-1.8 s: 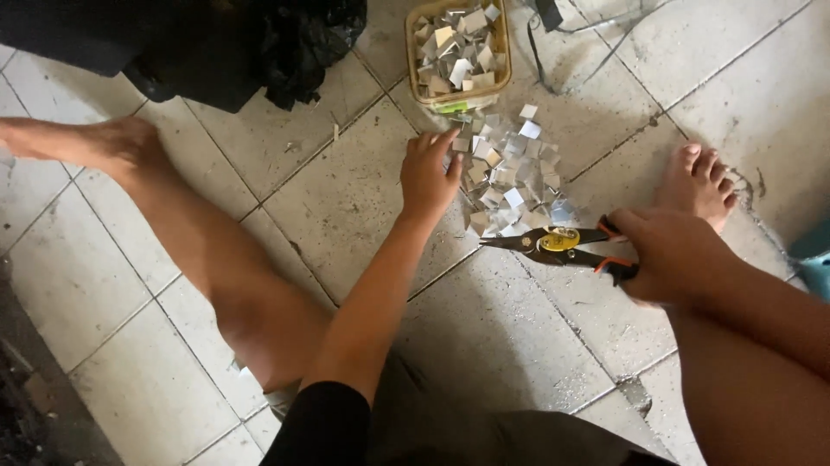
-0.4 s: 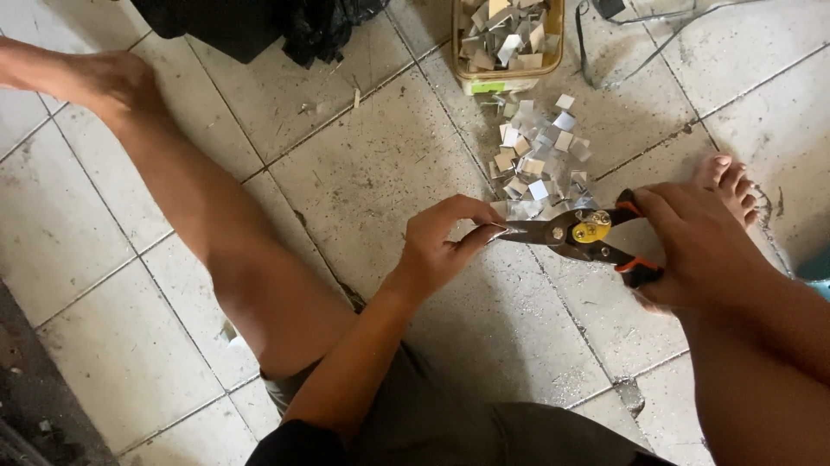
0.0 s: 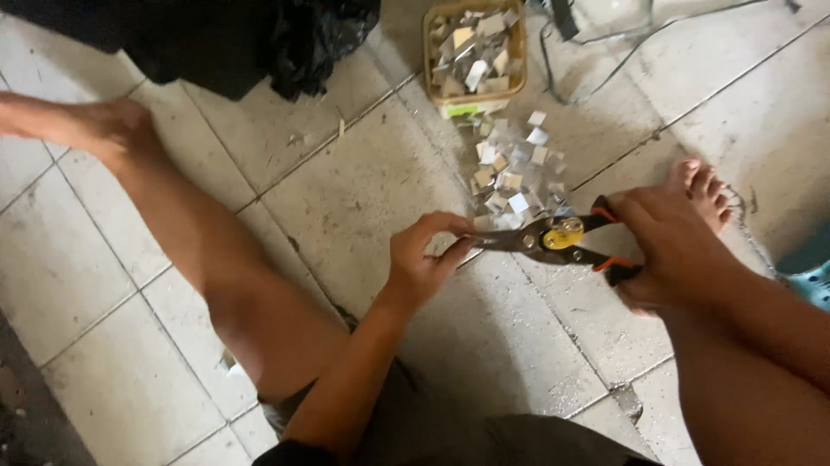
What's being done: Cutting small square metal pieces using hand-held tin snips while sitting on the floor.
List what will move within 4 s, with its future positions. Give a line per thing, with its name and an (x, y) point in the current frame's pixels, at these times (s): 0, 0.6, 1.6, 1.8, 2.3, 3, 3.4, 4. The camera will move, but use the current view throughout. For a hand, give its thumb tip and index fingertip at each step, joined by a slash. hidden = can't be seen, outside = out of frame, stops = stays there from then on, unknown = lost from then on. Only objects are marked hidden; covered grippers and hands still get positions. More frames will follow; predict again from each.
tin snips with orange and black handles: (558, 239) (548, 203) (555, 256) (554, 255) (568, 236) (584, 241) stops
small square metal piece: hidden hidden hidden hidden hidden (484, 209) (481, 228) (475, 231)
left hand: (473, 243)/(467, 229) (441, 198)/(443, 184) (501, 211)/(497, 198) (500, 208)/(487, 197) (473, 203)/(470, 195) (480, 225)/(470, 207) (480, 243)/(465, 233) (478, 244)/(465, 214)
right hand: (624, 277)/(603, 206) (602, 238)/(610, 190) (614, 289)/(603, 243) (619, 286)/(604, 241) (622, 278)/(607, 210) (643, 300)/(630, 222) (643, 299)/(627, 223) (638, 295)/(625, 218)

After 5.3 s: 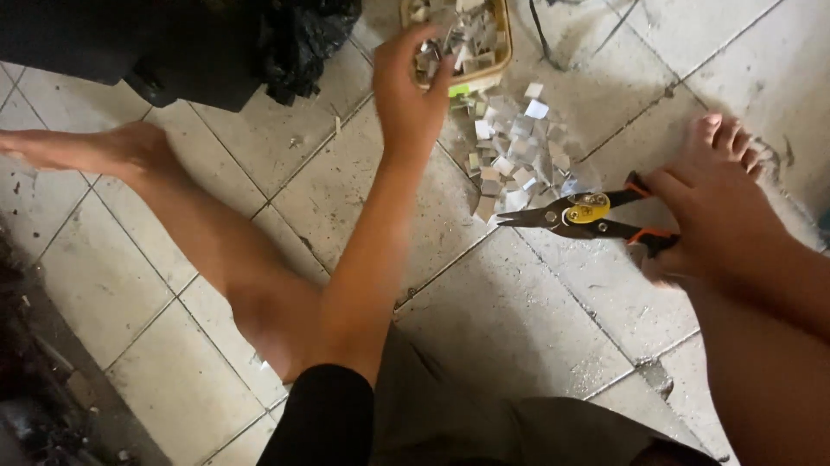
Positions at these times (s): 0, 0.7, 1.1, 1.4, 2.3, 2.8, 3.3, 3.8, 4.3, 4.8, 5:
tin snips with orange and black handles: (582, 215) (579, 221) (582, 217) (575, 229) (583, 198) (639, 109) (605, 104) stops
yellow plastic tub of metal pieces: (460, 41) (460, 41) (460, 41) (460, 41) (460, 41) (460, 41) (442, 51) (420, 73) (402, 59) (410, 41) (406, 31)
small square metal piece: hidden (462, 202) (470, 225) (470, 241) (436, 142) hidden hidden hidden hidden hidden hidden
left hand: (448, 66)/(435, 33) (469, 201)/(461, 186) (468, 241)/(466, 217) (473, 245)/(469, 235) (444, 147)/(437, 137) (448, 30)/outside (450, 123)/(384, 6) (417, 124)/(367, 30) (424, 125)/(369, 22) (428, 110)/(373, 10) (431, 110)/outside
right hand: (661, 265)/(639, 183) (646, 276)/(631, 189) (650, 258)/(627, 183) (643, 271)/(617, 188) (659, 246)/(640, 170) (676, 167)/(709, 98) (511, 121)/(506, 20) (466, 49)/(470, 23) (451, 34)/(462, 22) (464, 18)/(462, 4) (461, 17)/outside

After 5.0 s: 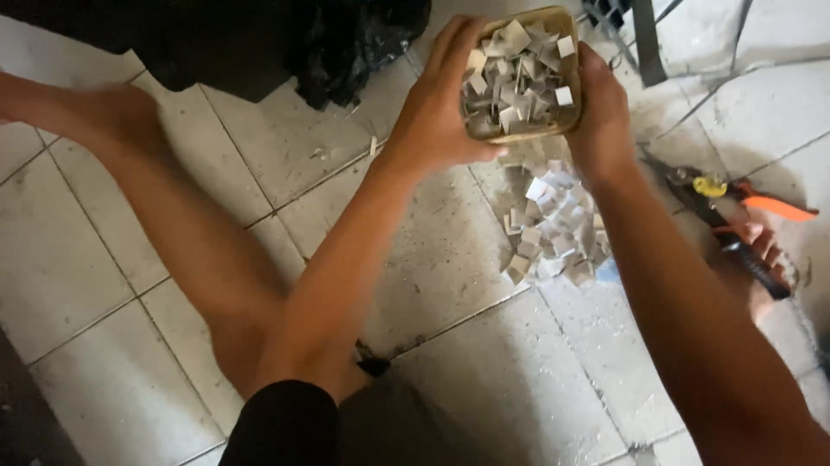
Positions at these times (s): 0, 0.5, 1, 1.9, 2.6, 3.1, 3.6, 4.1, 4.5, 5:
tin snips with orange and black handles: (705, 193) (705, 193) (705, 193) (797, 360) (629, 457) (503, 377) (530, 408) (574, 400) (586, 400) (565, 370)
yellow plastic tub of metal pieces: (519, 78) (523, 98) (538, 169) stops
small square metal piece: hidden hidden hidden (483, 437) (548, 414) (445, 352) (474, 372) (490, 369) (492, 364) (489, 345)
left hand: (500, 154)/(482, 30) (496, 157)/(485, 38) (487, 233)/(473, 203) (477, 434)/(475, 430) (542, 409)/(540, 395) (439, 354)/(428, 342) (470, 368)/(464, 351) (479, 372)/(471, 359) (481, 365)/(475, 354) (486, 348)/(482, 333)
right hand: (582, 76)/(571, 47) (603, 90)/(599, 78) (706, 292)/(741, 250) (742, 317)/(767, 349) outside/(622, 400) (532, 415)/(533, 351) (544, 440)/(546, 381) (596, 412)/(589, 365) (603, 407)/(600, 371) (575, 382)/(582, 334)

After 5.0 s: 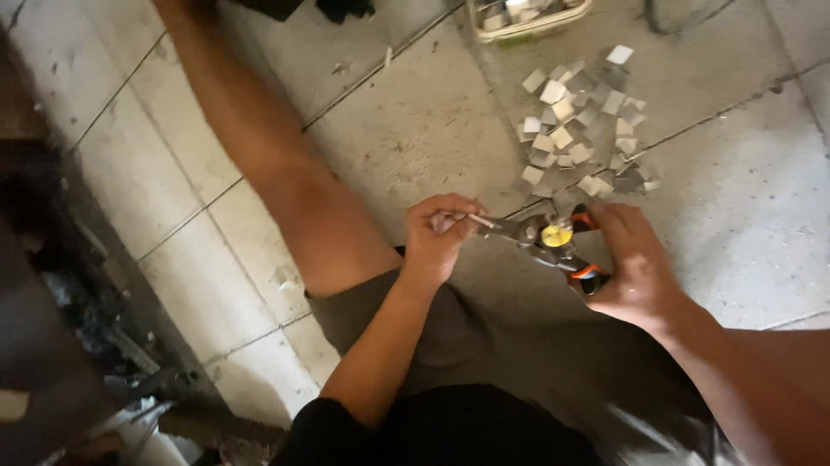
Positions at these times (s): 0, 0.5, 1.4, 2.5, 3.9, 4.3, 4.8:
tin snips with orange and black handles: (552, 239) (645, 172) (602, 211) (607, 231) (590, 223) (585, 225) (570, 228)
small square metal piece: (481, 221) outside hidden hidden hidden hidden hidden
small square metal piece: hidden hidden (508, 201) (493, 210) hidden hidden hidden
small square metal piece: hidden hidden hidden hidden (508, 188) (485, 213) (475, 223)
left hand: (480, 225)/(473, 210) outside (504, 205)/(497, 193) (484, 209)/(474, 196) (502, 189)/(498, 178) (477, 213)/(474, 205) (464, 226)/(464, 214)
right hand: (575, 263)/(581, 213) (620, 229)/(646, 197) (600, 271)/(617, 213) (628, 266)/(636, 248) (597, 272)/(625, 211) (582, 269)/(608, 206) (585, 242)/(593, 208)

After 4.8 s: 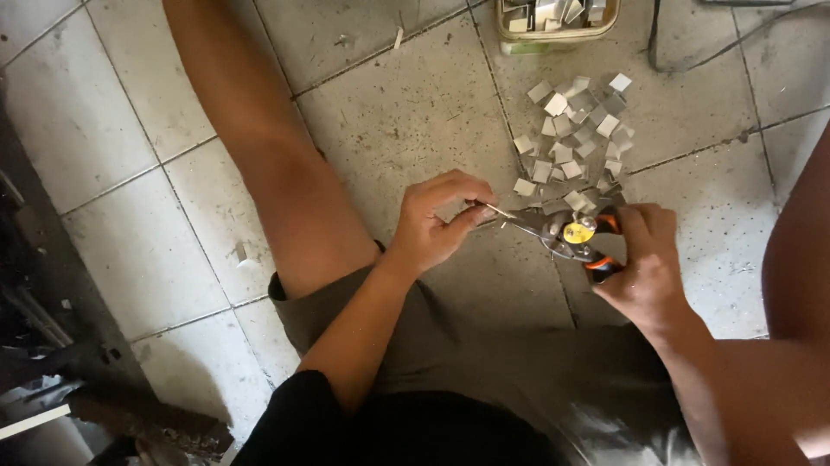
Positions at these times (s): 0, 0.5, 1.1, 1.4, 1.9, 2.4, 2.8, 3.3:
tin snips with orange and black handles: (575, 234) (591, 238) (584, 243) (642, 217) (713, 194) (658, 200) (607, 224) (595, 231)
small square metal piece: (501, 214) (494, 215) (508, 223) (530, 130) hidden hidden hidden hidden
small square metal piece: hidden hidden hidden hidden hidden (556, 126) (535, 191) (526, 208)
left hand: (486, 216)/(493, 202) (481, 217)/(484, 204) (494, 225)/(499, 211) (532, 141)/(535, 125) (530, 99)/(539, 79) (553, 128)/(561, 119) (535, 201)/(538, 159) (522, 215)/(516, 167)
right hand: (589, 250)/(604, 216) (605, 248)/(630, 214) (598, 252)/(615, 226) (655, 237)/(673, 216) (681, 235)/(722, 214) (649, 246)/(686, 205) (614, 275)/(640, 211) (615, 262)/(639, 203)

